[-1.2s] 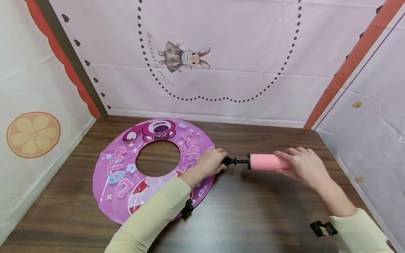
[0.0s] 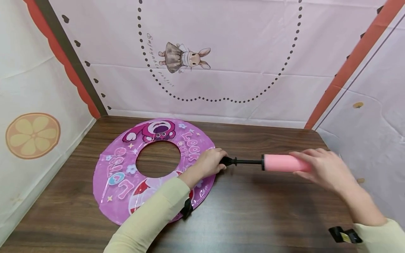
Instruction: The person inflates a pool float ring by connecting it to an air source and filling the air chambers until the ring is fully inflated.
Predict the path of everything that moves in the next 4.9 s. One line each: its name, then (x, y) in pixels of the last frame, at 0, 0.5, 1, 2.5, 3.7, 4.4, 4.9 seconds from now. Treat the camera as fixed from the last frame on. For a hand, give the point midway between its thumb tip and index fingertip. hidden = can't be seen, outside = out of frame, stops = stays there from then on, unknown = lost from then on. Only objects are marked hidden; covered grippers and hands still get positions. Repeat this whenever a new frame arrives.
pink hand air pump: (275, 163) (253, 163) (284, 161) (289, 162) (272, 163) (253, 163) (252, 164)
right hand: (289, 164) (263, 164) (300, 162) (307, 164) (287, 165) (261, 165) (261, 166)

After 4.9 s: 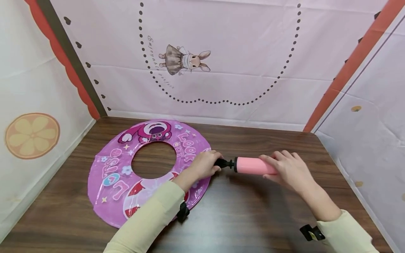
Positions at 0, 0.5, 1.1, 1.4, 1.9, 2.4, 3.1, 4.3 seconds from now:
pink hand air pump: (251, 166) (287, 165) (247, 164) (255, 165) (277, 163) (247, 164) (286, 163) (265, 163)
right hand: (260, 168) (305, 168) (255, 166) (265, 167) (296, 164) (256, 166) (305, 165) (277, 165)

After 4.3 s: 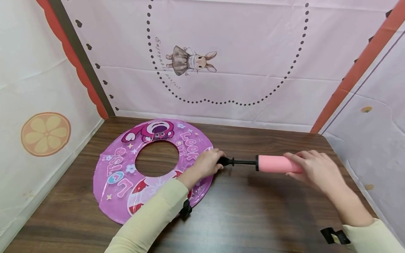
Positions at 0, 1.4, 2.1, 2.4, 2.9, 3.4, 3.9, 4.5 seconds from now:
pink hand air pump: (271, 164) (273, 164) (254, 163) (255, 165) (290, 165) (255, 164) (258, 166) (266, 167)
right hand: (283, 165) (289, 165) (264, 164) (263, 166) (309, 167) (265, 166) (267, 167) (278, 168)

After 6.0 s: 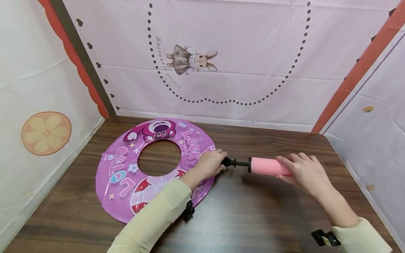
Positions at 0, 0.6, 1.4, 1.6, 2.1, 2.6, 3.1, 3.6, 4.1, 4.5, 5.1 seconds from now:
pink hand air pump: (265, 167) (255, 165) (265, 164) (254, 161) (260, 164) (280, 164) (252, 163) (261, 163) (276, 164) (252, 161) (263, 164)
right hand: (275, 169) (265, 167) (275, 164) (263, 162) (270, 166) (293, 166) (260, 165) (269, 164) (289, 165) (260, 162) (275, 165)

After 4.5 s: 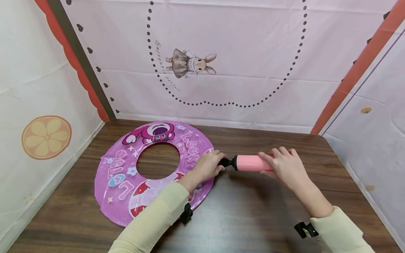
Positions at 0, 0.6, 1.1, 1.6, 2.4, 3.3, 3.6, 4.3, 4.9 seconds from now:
pink hand air pump: (251, 163) (262, 165) (272, 165) (250, 164) (285, 169) (251, 165) (265, 167) (253, 163) (259, 165)
right hand: (259, 164) (273, 166) (284, 166) (257, 166) (295, 172) (259, 166) (277, 168) (262, 164) (268, 166)

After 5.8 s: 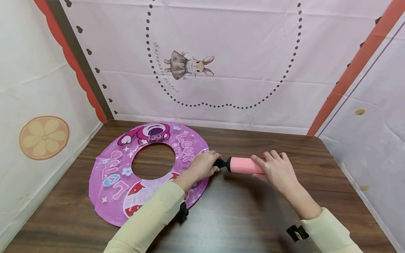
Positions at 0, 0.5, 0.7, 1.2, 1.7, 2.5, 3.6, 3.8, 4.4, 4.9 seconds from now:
pink hand air pump: (246, 165) (260, 166) (278, 166) (248, 163) (253, 164) (252, 163) (264, 166) (252, 164) (259, 166) (259, 166)
right hand: (252, 166) (269, 167) (286, 168) (256, 165) (261, 165) (260, 165) (275, 165) (260, 165) (268, 165) (268, 166)

